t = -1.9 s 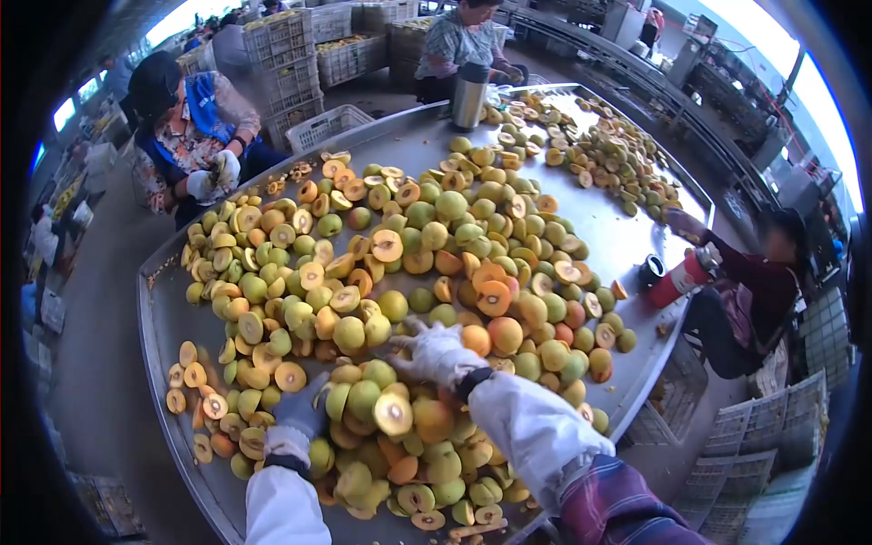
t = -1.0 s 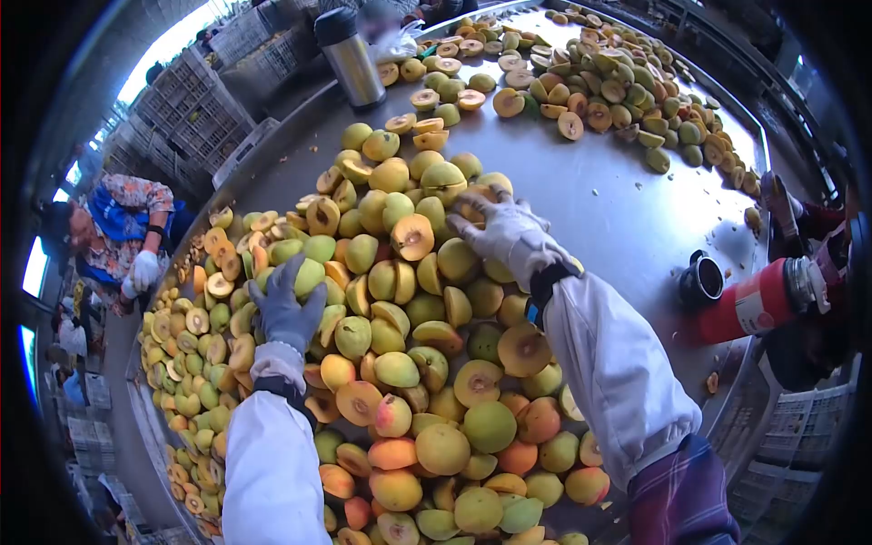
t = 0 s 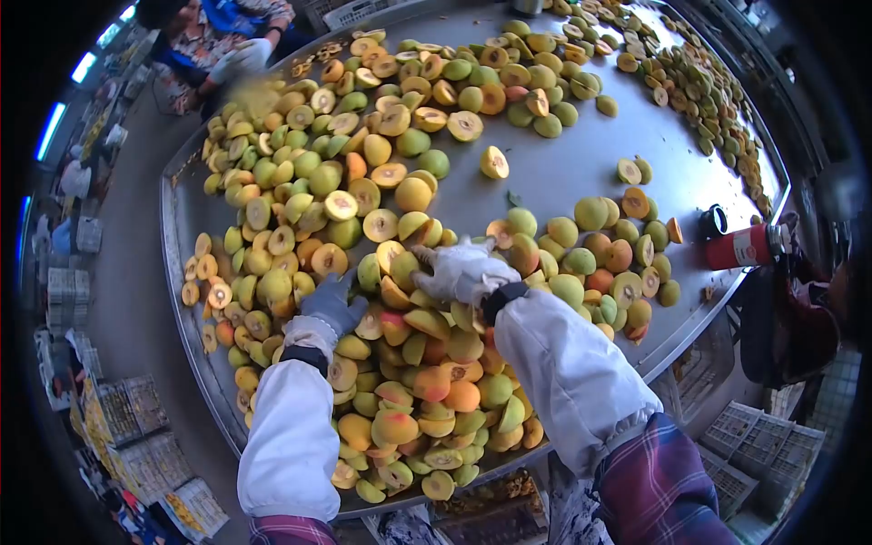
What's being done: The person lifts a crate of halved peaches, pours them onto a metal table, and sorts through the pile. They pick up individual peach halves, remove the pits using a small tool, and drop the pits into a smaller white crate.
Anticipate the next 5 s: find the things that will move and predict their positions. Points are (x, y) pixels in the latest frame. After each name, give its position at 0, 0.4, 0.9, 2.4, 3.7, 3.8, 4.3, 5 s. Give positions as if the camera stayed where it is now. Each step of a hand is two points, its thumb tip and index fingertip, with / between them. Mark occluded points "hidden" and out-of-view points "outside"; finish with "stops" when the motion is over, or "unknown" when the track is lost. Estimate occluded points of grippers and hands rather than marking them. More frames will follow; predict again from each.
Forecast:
small pitting knife: hidden hidden hidden hidden (450, 495) (474, 502) (548, 487) (479, 529)
pile of peach halves: (416, 375) (411, 408) (419, 417) (393, 425) stops
green-skinned peach half: hidden hidden hidden hidden hidden hidden (408, 484) (441, 530)
left hand: (360, 303)/(350, 271) (355, 370)/(346, 333) (369, 428)/(360, 403) (417, 537)/(416, 534) (470, 530)/(460, 530) (461, 532)/(439, 534) (429, 479)/(412, 475) (444, 530)/(433, 521)
right hand: (418, 280)/(423, 255) (408, 353)/(398, 322) (399, 390)/(408, 364) (481, 532)/(476, 527) (450, 497)/(444, 493) (466, 514)/(460, 503) (540, 494)/(538, 486) (481, 537)/(484, 524)

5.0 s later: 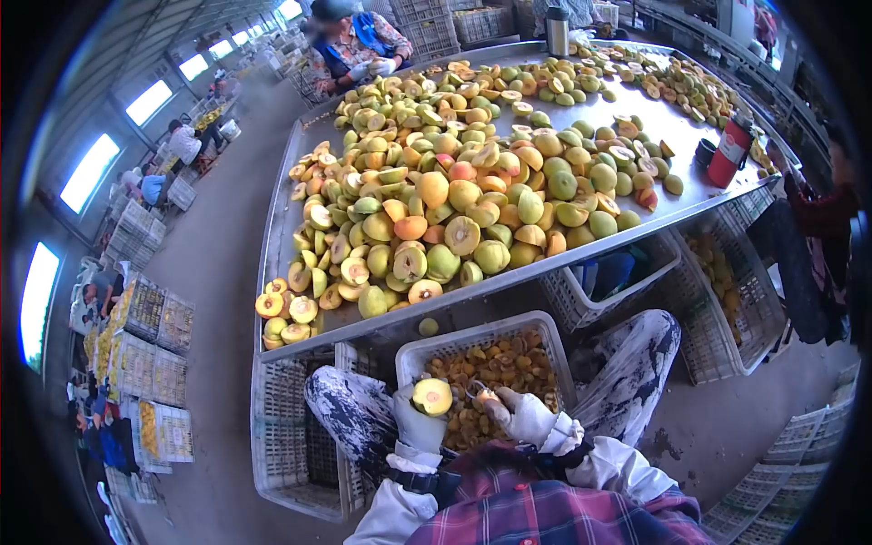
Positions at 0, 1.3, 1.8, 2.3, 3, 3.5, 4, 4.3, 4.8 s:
small pitting knife: (485, 396) (459, 388) (459, 400) (480, 388) (471, 385) (470, 389) (482, 400) (473, 394) (470, 386)
green-skinned peach half: (432, 396) (441, 381) (445, 391) (467, 377) (458, 380) (456, 384) (464, 394) (462, 381) (459, 368)
left hand: (437, 392)/(428, 376) (418, 368)/(435, 362) (426, 374)/(442, 372) (458, 370)/(463, 353) (428, 363)/(457, 362) (451, 373)/(452, 367) (448, 349)/(474, 375) (443, 350)/(461, 363) (446, 339)/(460, 355)
right hand: (486, 405)/(493, 401) (469, 409)/(477, 397) (469, 423)/(477, 410) (478, 409)/(482, 397) (476, 407)/(486, 395) (474, 409)/(486, 396) (478, 417)/(476, 410) (470, 414)/(469, 410) (462, 405)/(463, 406)

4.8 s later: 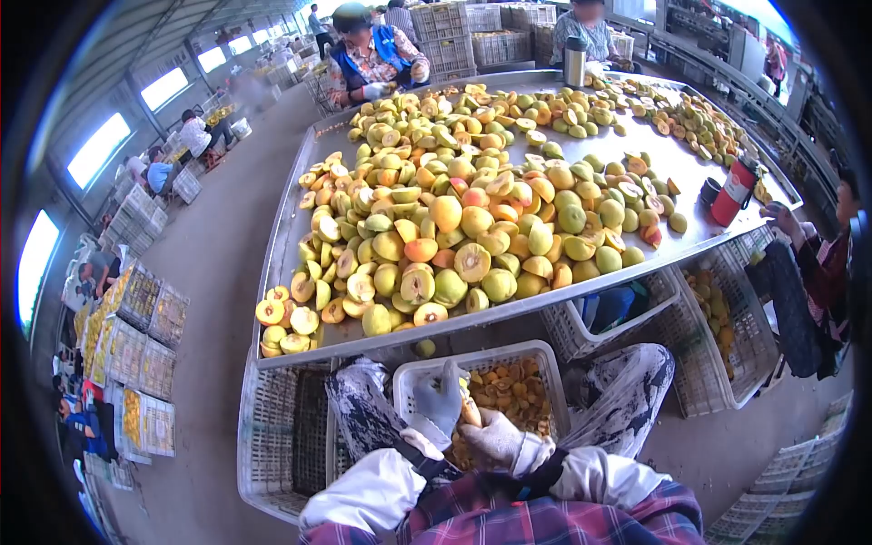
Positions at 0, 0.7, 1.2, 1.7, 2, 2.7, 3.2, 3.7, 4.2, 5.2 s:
small pitting knife: (470, 410) (461, 411) (463, 418) (466, 424) (458, 427) (483, 414) (463, 433) (477, 404) (476, 417) (473, 425)
green-skinned peach half: (459, 392) (450, 399) (456, 399) (459, 405) (369, 401) (290, 435) hidden hidden hidden hidden
yellow-green peach half: hidden hidden hidden hidden (378, 321) (358, 310) (445, 388) (464, 397) stops
left hand: (450, 363)/(462, 379) (451, 367)/(462, 383) (453, 365)/(464, 387) (442, 370)/(459, 387) (345, 376)/(360, 381) (375, 313)/(359, 304) (416, 374)/(440, 370) (466, 393)/(464, 380) (435, 383)/(458, 386) (454, 381)/(465, 389)
right hand: (461, 429)/(462, 430) (466, 428)/(468, 418) (459, 432)/(457, 425) (462, 440)/(464, 430) (462, 440)/(470, 431) (481, 430)/(488, 420) (466, 452)/(471, 440) (477, 421)/(490, 413) (481, 437)/(488, 425) (467, 448)/(465, 444)

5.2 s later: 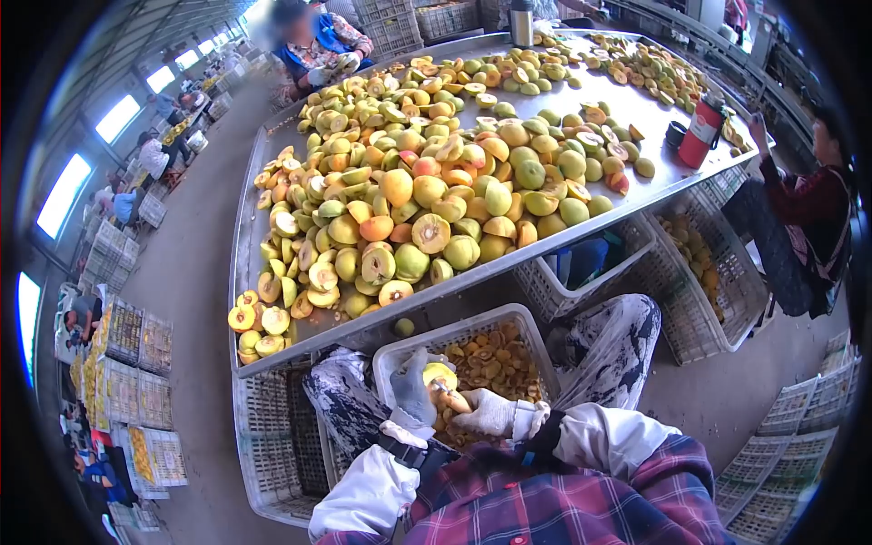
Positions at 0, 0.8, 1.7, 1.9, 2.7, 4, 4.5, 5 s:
small pitting knife: (455, 401) (453, 409) (437, 417) (468, 406) (453, 395) (448, 393) (434, 399) (474, 404)
yellow-green peach half: (439, 377) (438, 393) (374, 389) (241, 421) hidden hidden hidden hidden
yellow peach half: hidden hidden hidden hidden (327, 329) (433, 378) (428, 376) (313, 401)
left hand: (426, 358)/(440, 365) (412, 365)/(428, 368) (354, 370)/(361, 367) (247, 404)/(226, 396) (323, 322)/(337, 314) (404, 345)/(438, 368) (403, 344)/(430, 374) (299, 384)/(299, 377)
right hand: (452, 426)/(450, 422) (453, 426)/(459, 414) (435, 432)/(422, 416) (462, 419)/(476, 415) (454, 416)/(456, 413) (442, 407)/(452, 405) (430, 404)/(442, 427) (466, 414)/(481, 413)

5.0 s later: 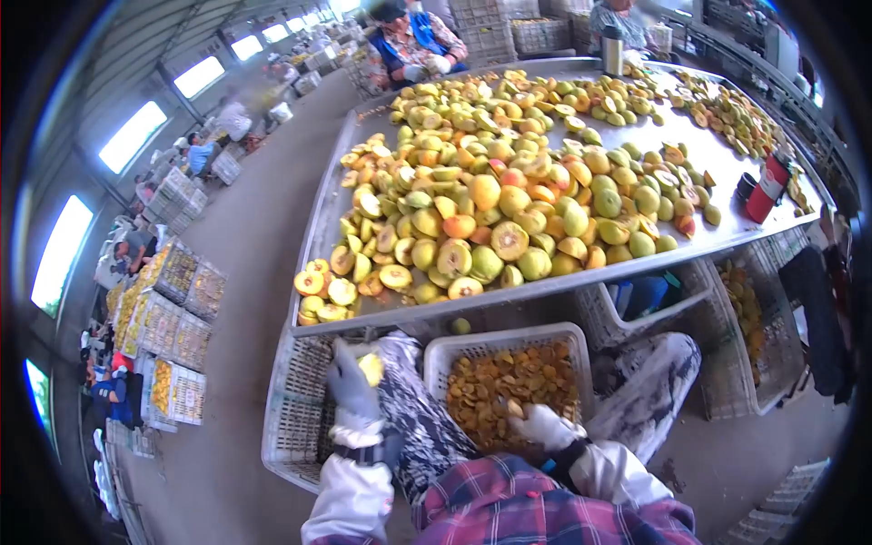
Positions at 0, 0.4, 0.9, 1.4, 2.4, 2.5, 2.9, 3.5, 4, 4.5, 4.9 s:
small pitting knife: (514, 409) (508, 406) (509, 404) (498, 331) (491, 379) (490, 379) (492, 390) (494, 390) (498, 394) (487, 402) (494, 411)
yellow-orange peach half: hidden hidden hidden (473, 343) (478, 371) (477, 371) (480, 375) (483, 376) (494, 379) (484, 378) (448, 365)
left hand: (361, 351)/(361, 345) (350, 265)/(336, 264) (378, 269)/(363, 254) (476, 359)/(468, 307) (459, 357)/(476, 353) (458, 357)/(475, 354) (460, 357)/(478, 355) (467, 358)/(480, 357) (483, 350)/(499, 368) (464, 341)/(493, 363) (421, 336)/(453, 347)
right hand: (504, 416)/(518, 419) (500, 412)/(512, 408) (500, 406)/(509, 404) (486, 348)/(488, 337) (490, 386)/(504, 393) (489, 386)/(503, 394) (488, 394)/(502, 400) (489, 393)/(501, 402) (498, 401)/(496, 408) (488, 402)/(488, 427) (491, 418)/(493, 418)

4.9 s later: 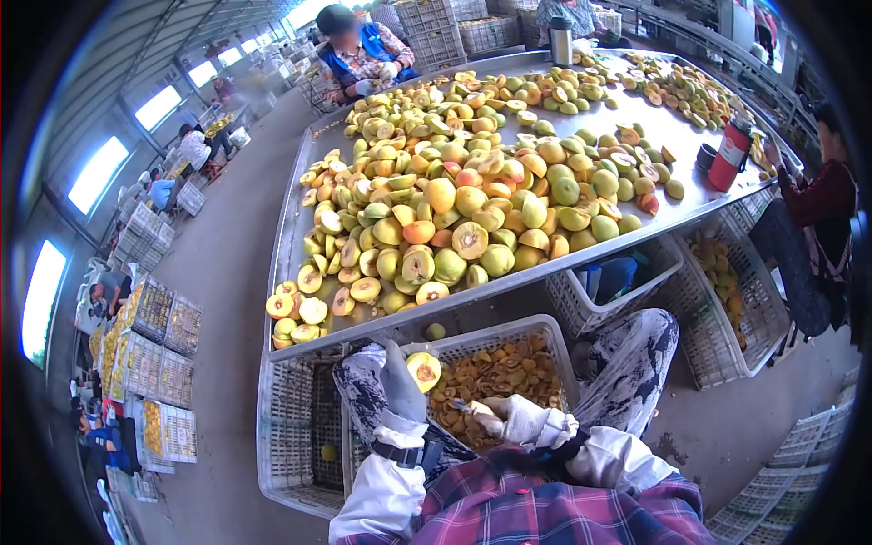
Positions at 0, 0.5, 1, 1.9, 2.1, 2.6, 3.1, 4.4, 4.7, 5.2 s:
small pitting knife: (476, 410) (484, 400) (489, 399) (456, 363) (454, 372) (461, 380) (466, 387) (479, 414) (485, 403) (460, 394)
yellow-orange peach half: (422, 371) (350, 373) hidden hidden hidden hidden hidden hidden hidden hidden
orange peach half: (343, 302) (343, 302) (345, 299) (435, 358) (439, 364) (451, 370) (456, 373) hidden hidden hidden
orange peach half: (365, 289) (365, 289) (365, 289) (365, 289) (365, 289) (365, 289) (365, 289) (365, 289) (371, 290) (387, 334)
left hand: (391, 345)/(426, 352) (339, 361)/(344, 359) (354, 304)/(339, 290) (415, 345)/(432, 339) (412, 347)/(434, 346) (421, 348)/(450, 354) (436, 345)/(458, 361) (316, 319)/(301, 316) (374, 285)/(351, 281) (376, 324)/(395, 321)
right hand: (474, 418)/(476, 417) (481, 413)/(498, 405) (484, 407)/(502, 403) (455, 374)/(469, 379) (453, 383)/(467, 389) (461, 390)/(464, 397) (462, 394)/(464, 401) (484, 424)/(497, 420) (486, 413)/(499, 411) (470, 404)/(467, 412)

